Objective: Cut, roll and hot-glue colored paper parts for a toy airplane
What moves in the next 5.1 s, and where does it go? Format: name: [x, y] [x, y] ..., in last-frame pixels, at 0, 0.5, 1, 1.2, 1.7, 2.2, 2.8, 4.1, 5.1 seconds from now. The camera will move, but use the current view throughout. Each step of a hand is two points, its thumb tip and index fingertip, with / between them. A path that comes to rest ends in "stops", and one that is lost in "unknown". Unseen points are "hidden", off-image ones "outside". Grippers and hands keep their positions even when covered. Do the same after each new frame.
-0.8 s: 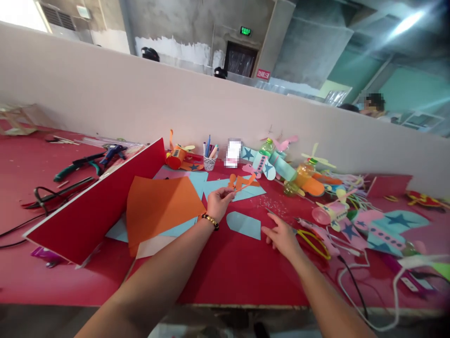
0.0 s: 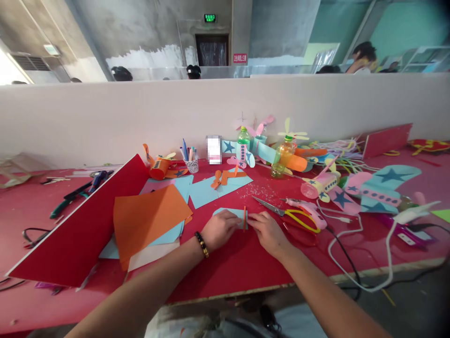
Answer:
thin orange paper strip: [245, 219] [244, 220] [244, 220] [244, 220] [243, 219] [241, 210] [237, 209] [222, 194] [222, 200]
thin orange paper strip: hidden hidden hidden hidden hidden hidden hidden [223, 192] [224, 201]
orange paper propeller: [217, 179] [217, 179] [217, 179] [217, 179] [217, 179] [217, 179] [210, 179] [205, 179] [205, 179]
left hand: [239, 227]/[246, 223] [238, 226]/[247, 221] [238, 226]/[248, 221] [238, 227]/[248, 221] [240, 226]/[247, 220] [239, 226]/[241, 221] [225, 213]/[233, 207] [221, 200]/[222, 201] [223, 204]/[223, 208]
right hand: [256, 226]/[243, 221] [253, 227]/[243, 224] [254, 227]/[244, 223] [254, 227]/[244, 224] [253, 227]/[244, 225] [226, 188]/[225, 188] [214, 177]/[212, 176] [222, 192]/[223, 193] [273, 208]/[273, 206]

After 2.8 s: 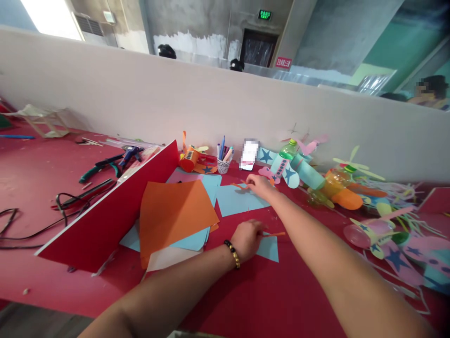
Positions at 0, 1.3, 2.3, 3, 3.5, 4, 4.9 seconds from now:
thin orange paper strip: [274, 235] [263, 213] [264, 222] [266, 227] [266, 228] [267, 231] [264, 234]
thin orange paper strip: hidden [267, 212] [269, 225] [270, 233] [269, 233] [269, 235] [267, 239]
red and yellow scissors: [334, 260] [334, 260] [328, 260] [329, 262] [319, 268] [319, 269] [320, 264]
left hand: [259, 235]/[269, 230] [263, 222]/[259, 220] [267, 228]/[262, 230] [267, 234]/[263, 236] [267, 237]/[264, 237] [268, 238]/[265, 240] [267, 239]/[264, 240]
right hand: [249, 186]/[247, 185] [265, 212]/[263, 212] [320, 249]/[317, 244] [334, 274]/[333, 265] [316, 274]/[319, 278] [312, 271]/[320, 281] [313, 268]/[326, 280]

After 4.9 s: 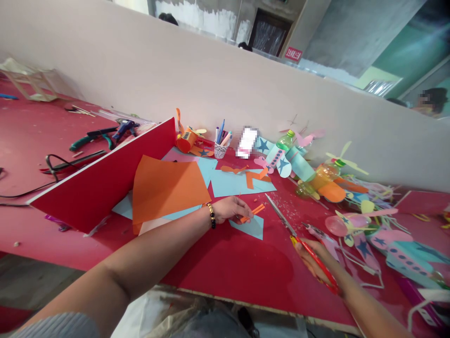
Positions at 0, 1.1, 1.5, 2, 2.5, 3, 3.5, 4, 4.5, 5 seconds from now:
thin orange paper strip: [252, 212] [252, 207] [251, 205] [260, 223] [254, 216] [254, 217] [254, 218] [256, 220] [259, 229] [262, 228]
thin orange paper strip: [254, 214] [254, 208] [253, 207] [262, 225] [278, 221] stops
red and yellow scissors: [298, 241] [290, 224] [290, 214] [299, 219] [292, 215] [280, 206] [284, 196] stops
left hand: [254, 216]/[251, 218] [256, 210]/[251, 212] [255, 208]/[249, 211] [265, 228]/[258, 230] [258, 219]/[251, 211] [255, 220]/[250, 214] [256, 222]/[251, 219] [257, 225]/[252, 224] [255, 228]/[264, 229] [261, 234]/[263, 232]
right hand: [291, 243]/[301, 255] [289, 231]/[295, 233] [288, 221]/[292, 219] [267, 217]/[264, 224] [281, 226]/[286, 216] [281, 218]/[282, 213] [272, 213]/[268, 208] [270, 241]/[263, 229] [268, 245]/[260, 235] [315, 248]/[311, 238]

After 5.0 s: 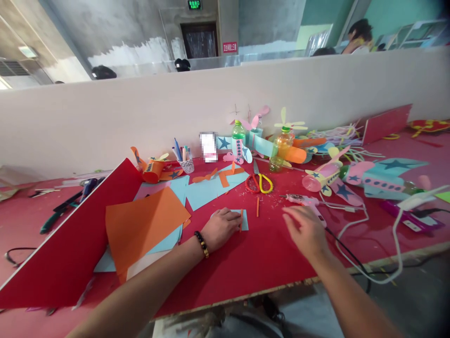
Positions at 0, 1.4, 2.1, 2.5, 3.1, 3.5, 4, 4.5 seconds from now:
pink hot glue gun: [309, 205] [272, 209] [268, 207] [266, 205] [265, 206] [265, 210] [268, 218] [270, 223]
right hand: [288, 216]/[283, 209] [270, 216]/[272, 220] [266, 214]/[269, 216] [264, 213]/[267, 215] [263, 214]/[264, 213] [264, 218]/[262, 215] [267, 226]/[269, 227] [269, 232]/[270, 231]

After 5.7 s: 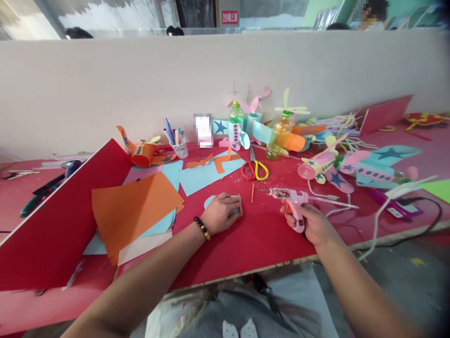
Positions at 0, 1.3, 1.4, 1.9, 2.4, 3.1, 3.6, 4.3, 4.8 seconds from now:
thin orange paper strip: [240, 206] [241, 204] [241, 204] [241, 205] [242, 204] [241, 200] [241, 202] [240, 205] [202, 218]
light blue paper wing: [223, 206] [226, 203] [226, 203] [226, 203] [225, 203] [225, 203] [225, 203] [225, 207] [186, 214]
left hand: [242, 214]/[244, 208] [241, 212]/[245, 206] [242, 212]/[245, 205] [240, 213]/[243, 207] [241, 212]/[240, 211] [240, 212]/[242, 211] [241, 212]/[243, 210] [223, 205]/[218, 200] [187, 202]/[188, 197]

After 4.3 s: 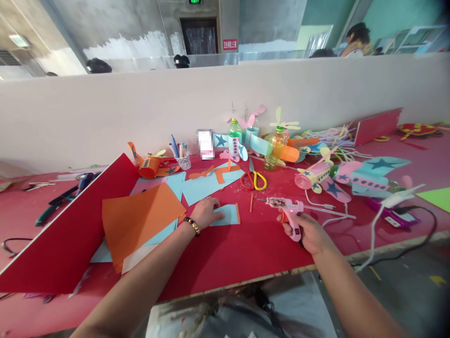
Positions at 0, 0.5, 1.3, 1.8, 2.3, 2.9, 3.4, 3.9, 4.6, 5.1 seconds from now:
thin orange paper strip: [238, 214] [203, 226] stops
thin orange paper strip: [251, 203] [251, 203] [251, 203] [251, 203] [251, 203] [251, 203] [251, 203] [250, 212] [248, 225] [247, 231]
light blue paper wing: [224, 215] [188, 222] stops
light blue paper wing: hidden hidden hidden hidden hidden [218, 171] [241, 230] [238, 228] [233, 225] [234, 226]
left hand: [223, 214]/[218, 210] [189, 211]/[190, 207] [227, 180]/[229, 180] [230, 179]/[229, 182] [232, 178]/[232, 181] [212, 160]/[211, 165] [254, 214]/[248, 216] [251, 197]/[249, 199] [249, 222]/[249, 219] [249, 247]/[256, 230]

